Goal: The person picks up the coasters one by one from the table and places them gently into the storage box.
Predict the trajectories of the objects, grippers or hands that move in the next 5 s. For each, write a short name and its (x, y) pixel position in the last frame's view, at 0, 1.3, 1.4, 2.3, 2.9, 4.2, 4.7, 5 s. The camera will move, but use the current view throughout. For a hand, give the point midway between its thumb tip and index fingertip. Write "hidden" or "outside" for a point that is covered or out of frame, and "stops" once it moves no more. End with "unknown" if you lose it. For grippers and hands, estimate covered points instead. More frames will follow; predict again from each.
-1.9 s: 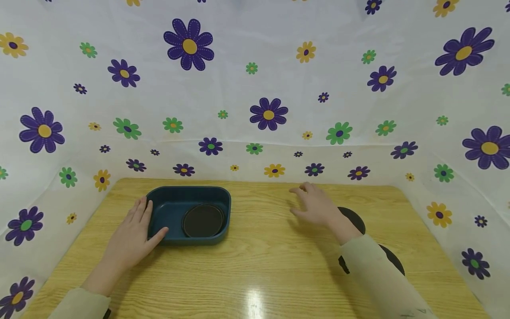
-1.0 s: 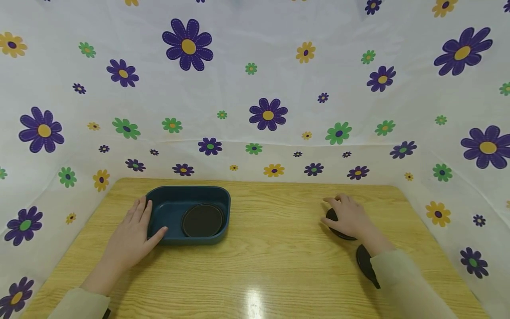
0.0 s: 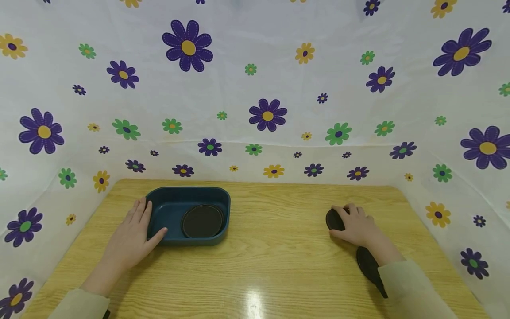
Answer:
round black coaster: (344, 223) (339, 221) (335, 219) (296, 199) (272, 193) (233, 197) (216, 206) (210, 212)
right hand: (330, 217) (327, 215) (324, 214) (287, 196) (264, 191) (226, 199) (210, 208) (204, 211)

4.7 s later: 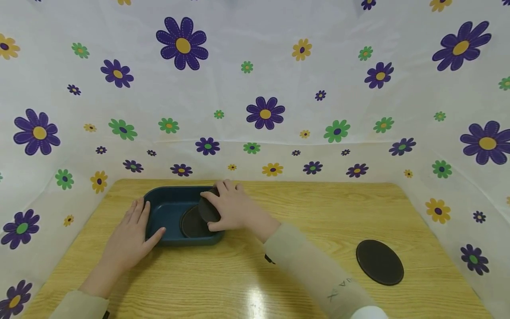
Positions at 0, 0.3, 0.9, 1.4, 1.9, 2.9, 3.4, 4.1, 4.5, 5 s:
round black coaster: (214, 206) (208, 211) (198, 214) (200, 217) stops
right hand: (208, 208) (202, 210) (190, 214) (192, 214) (198, 214) (235, 217) (259, 221) (299, 224) (326, 230) (349, 239)

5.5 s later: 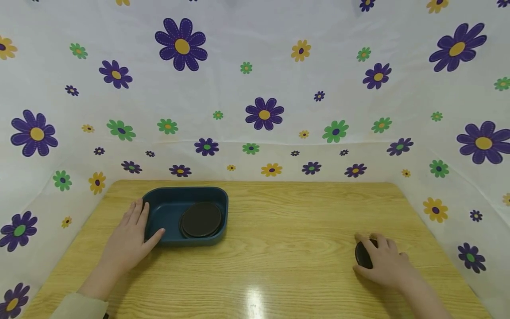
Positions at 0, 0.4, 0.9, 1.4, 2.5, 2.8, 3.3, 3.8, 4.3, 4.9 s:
round black coaster: (378, 261) (377, 260) (371, 251) (356, 229) (296, 196) (285, 194) (267, 194) (251, 196) (232, 202) (212, 207)
right hand: (352, 247) (354, 249) (351, 243) (339, 224) (282, 195) (272, 195) (255, 195) (241, 197) (222, 204) (202, 211)

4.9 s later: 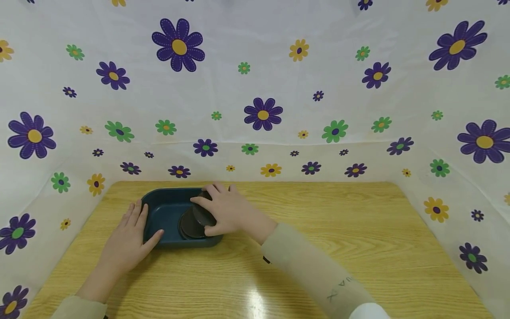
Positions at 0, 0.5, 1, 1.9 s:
round black coaster: (210, 208) (203, 212) (197, 217) (200, 218)
right hand: (201, 212) (193, 215) (187, 219) (195, 215)

